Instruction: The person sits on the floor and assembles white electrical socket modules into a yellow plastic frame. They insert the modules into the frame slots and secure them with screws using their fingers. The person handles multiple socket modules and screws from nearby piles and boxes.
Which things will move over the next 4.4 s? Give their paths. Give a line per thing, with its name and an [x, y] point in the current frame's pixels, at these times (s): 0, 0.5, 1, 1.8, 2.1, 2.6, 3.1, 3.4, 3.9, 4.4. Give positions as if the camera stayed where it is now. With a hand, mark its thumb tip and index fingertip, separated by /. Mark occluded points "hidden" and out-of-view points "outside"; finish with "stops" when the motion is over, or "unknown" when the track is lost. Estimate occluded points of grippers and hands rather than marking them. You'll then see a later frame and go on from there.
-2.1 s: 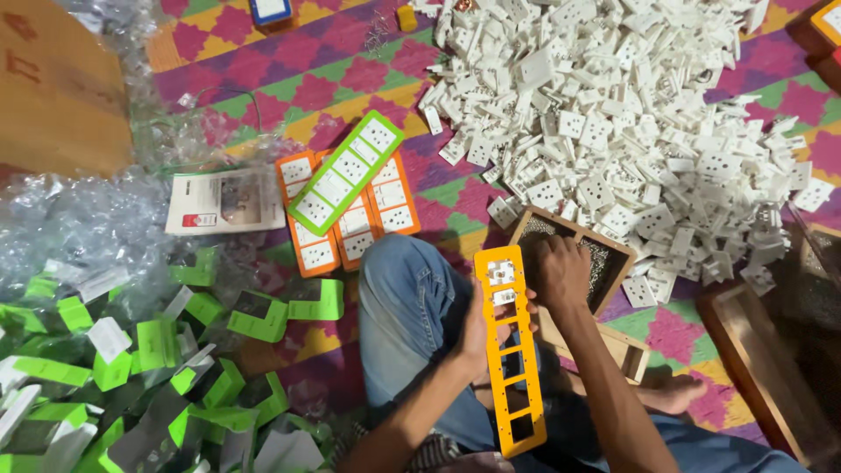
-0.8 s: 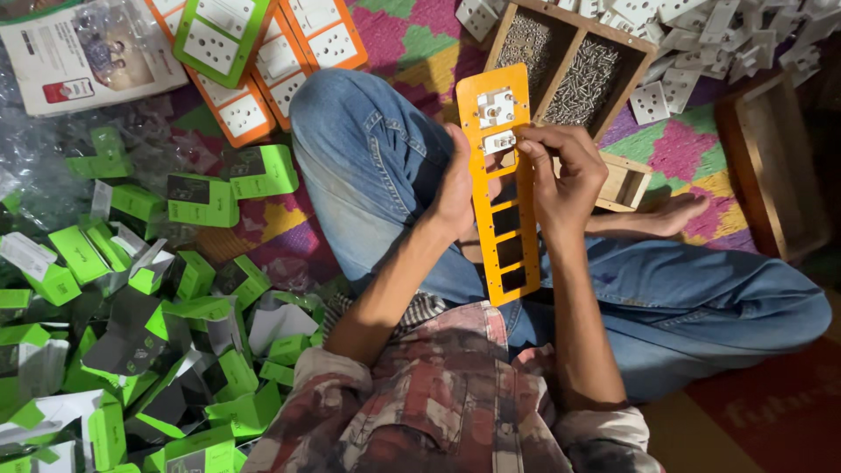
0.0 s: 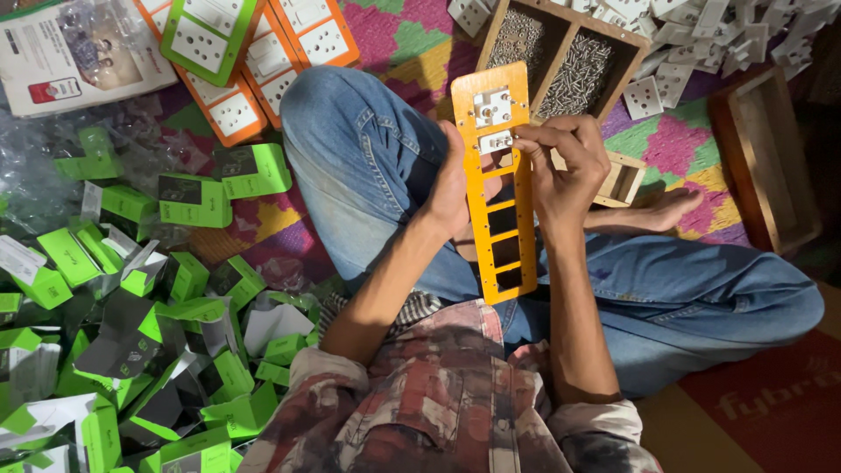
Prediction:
left hand: [440, 125]/[506, 125] [439, 128]/[503, 120] [440, 127]/[505, 119] [441, 125]/[509, 120] [439, 121]/[512, 113] [437, 119]/[514, 114] [437, 118]/[514, 110] [440, 118]/[515, 112] [438, 118]/[509, 106] [442, 116]/[516, 109]
right hand: [519, 138]/[524, 125] [517, 143]/[522, 129] [516, 143]/[526, 130] [510, 162]/[519, 148] [511, 162]/[522, 154] [509, 159]/[519, 133] [516, 162]/[528, 135] [516, 162]/[531, 136] [518, 156]/[538, 150] [516, 155]/[533, 148]

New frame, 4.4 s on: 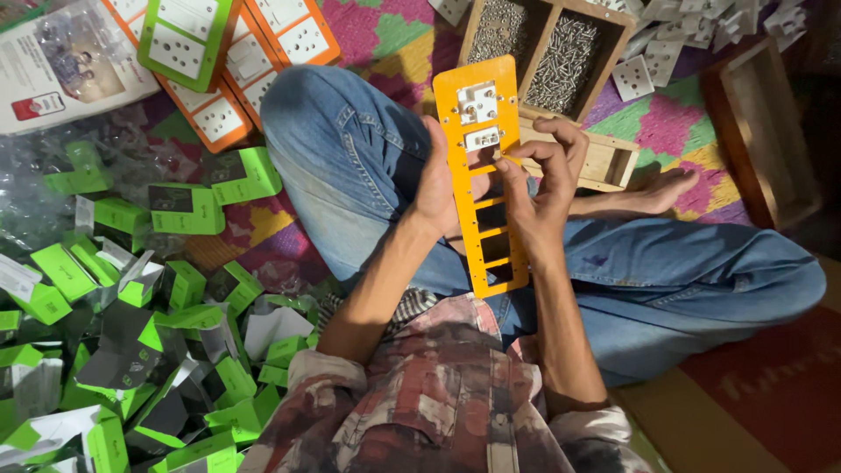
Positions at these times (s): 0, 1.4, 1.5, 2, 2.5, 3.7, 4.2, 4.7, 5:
yellow plastic frame: [486, 179] [497, 185] [496, 185] [497, 187] [496, 179] [658, 181] [644, 190] [596, 221] [630, 222]
left hand: [424, 120]/[498, 109] [439, 118]/[504, 103] [439, 117]/[500, 102] [437, 116]/[498, 96] [434, 108]/[502, 89] [538, 137]/[558, 132] [534, 131]/[547, 130] [469, 90]/[560, 95] [530, 152]/[557, 163]
right hand: [499, 155]/[515, 147] [518, 158]/[529, 128] [517, 159]/[522, 126] [514, 158]/[519, 131] [477, 232]/[527, 162] [594, 213]/[612, 184] [557, 219]/[577, 193] [633, 214]/[635, 195] [647, 198]/[655, 191]

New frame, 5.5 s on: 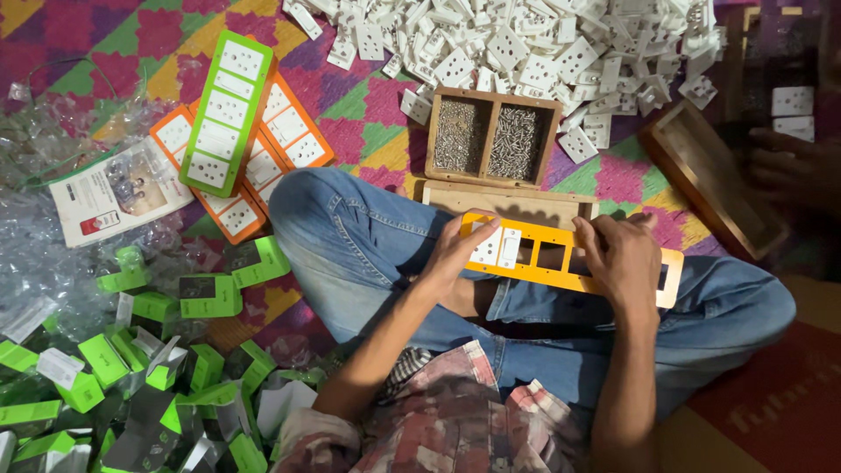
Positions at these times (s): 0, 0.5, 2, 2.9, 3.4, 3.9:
right hand: [578, 223]/[592, 238] [576, 217]/[592, 231] [576, 218]/[591, 233] [576, 218]/[592, 232] [575, 218]/[591, 235] [579, 212]/[587, 214]

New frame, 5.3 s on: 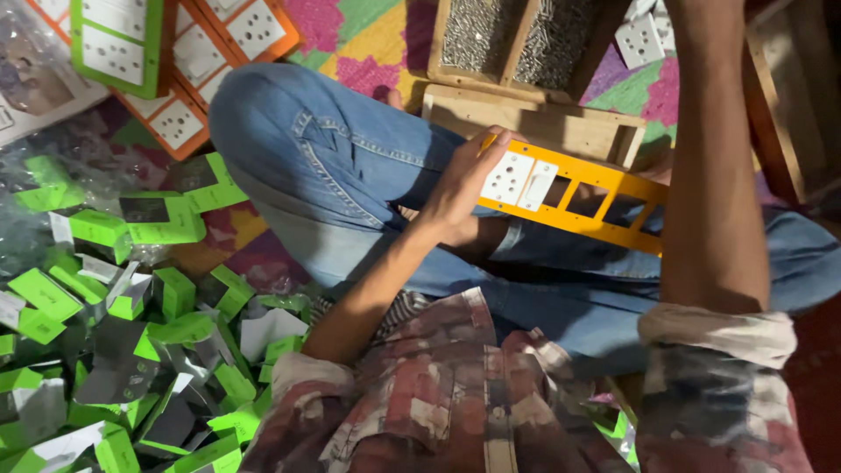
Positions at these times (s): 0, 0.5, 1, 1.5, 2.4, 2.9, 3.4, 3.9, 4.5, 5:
yellow plastic frame: [591, 200] [594, 200] [593, 201] [589, 190] [603, 192] [626, 177] [603, 175] [611, 180] [611, 195] [613, 196]
white switch module: hidden hidden hidden hidden [714, 15] [621, 163] [573, 180] [567, 185] [561, 194] [561, 194]
left hand: [499, 140]/[518, 141] [508, 145]/[518, 151] [505, 167]/[520, 149] [506, 138]/[514, 140] [518, 139]/[523, 132] [524, 166]/[531, 152] [530, 181]/[530, 157] [522, 170]/[526, 159] [518, 173]/[521, 166] [524, 176]/[522, 167]

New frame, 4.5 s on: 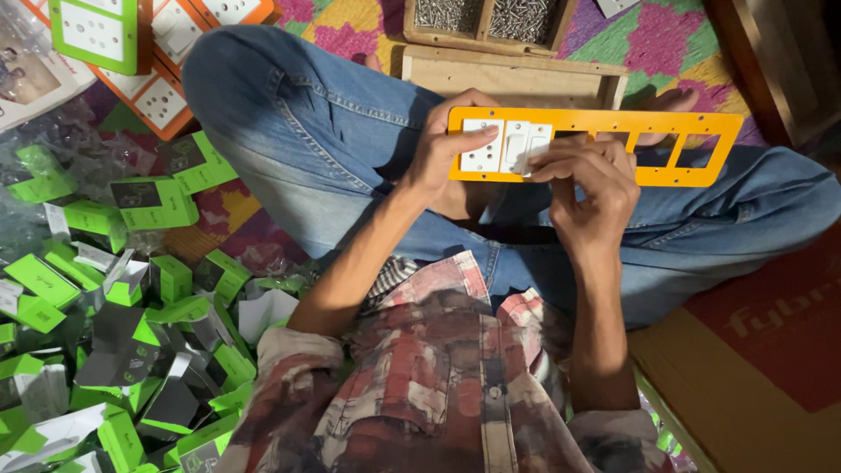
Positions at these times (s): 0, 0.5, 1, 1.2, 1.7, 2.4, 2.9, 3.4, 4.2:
yellow plastic frame: [591, 146] [592, 146] [592, 157] [594, 160] [588, 163] stops
white switch module: [537, 147] [537, 148] [536, 153] [537, 155] [531, 159] stops
small metal screw: hidden hidden hidden hidden hidden [585, 76] [579, 135] [588, 158] [545, 179]
left hand: [493, 129]/[496, 121] [499, 132]/[497, 123] [535, 160]/[509, 117] [536, 170]/[515, 125] [531, 173]/[505, 134] [530, 176]/[506, 136] stops
right hand: [553, 166]/[542, 175] [541, 165]/[553, 112] [540, 178]/[559, 124] [564, 115]/[573, 79] outside [580, 84]/[594, 73] [594, 132]/[593, 121] [607, 147]/[606, 139] [562, 163]/[569, 155]

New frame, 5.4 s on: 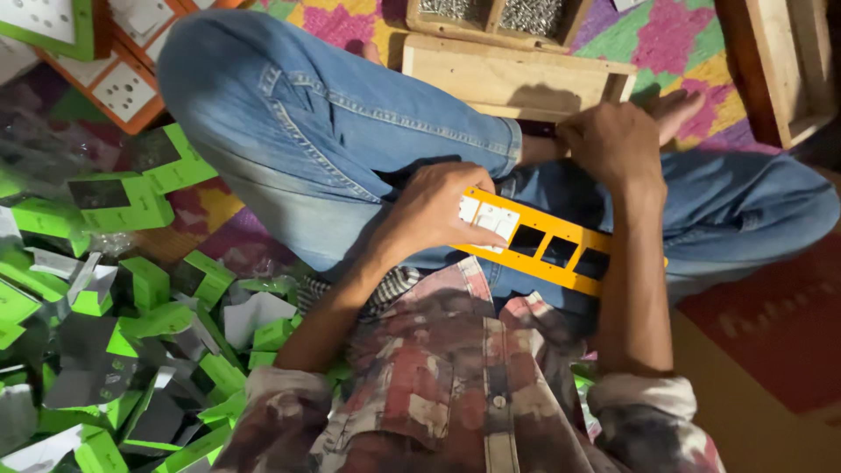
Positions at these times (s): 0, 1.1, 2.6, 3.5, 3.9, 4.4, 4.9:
yellow plastic frame: [552, 244] [541, 250] [571, 213] [562, 207] [563, 209] [575, 199] [639, 197]
white switch module: [503, 227] [495, 228] [527, 192] [521, 185] [524, 188] [536, 186] [552, 180]
left hand: [500, 239]/[487, 194] [493, 240]/[476, 200] [523, 209]/[508, 157] [518, 211]/[500, 151] [520, 215]/[505, 152] [511, 188]/[544, 159] [536, 224]/[552, 155]
right hand: [563, 129]/[567, 128] [544, 125]/[547, 116] [563, 180]/[569, 176] [545, 190]/[536, 180] [542, 174]/[560, 152] [566, 159]/[578, 152] [613, 150]/[625, 138]

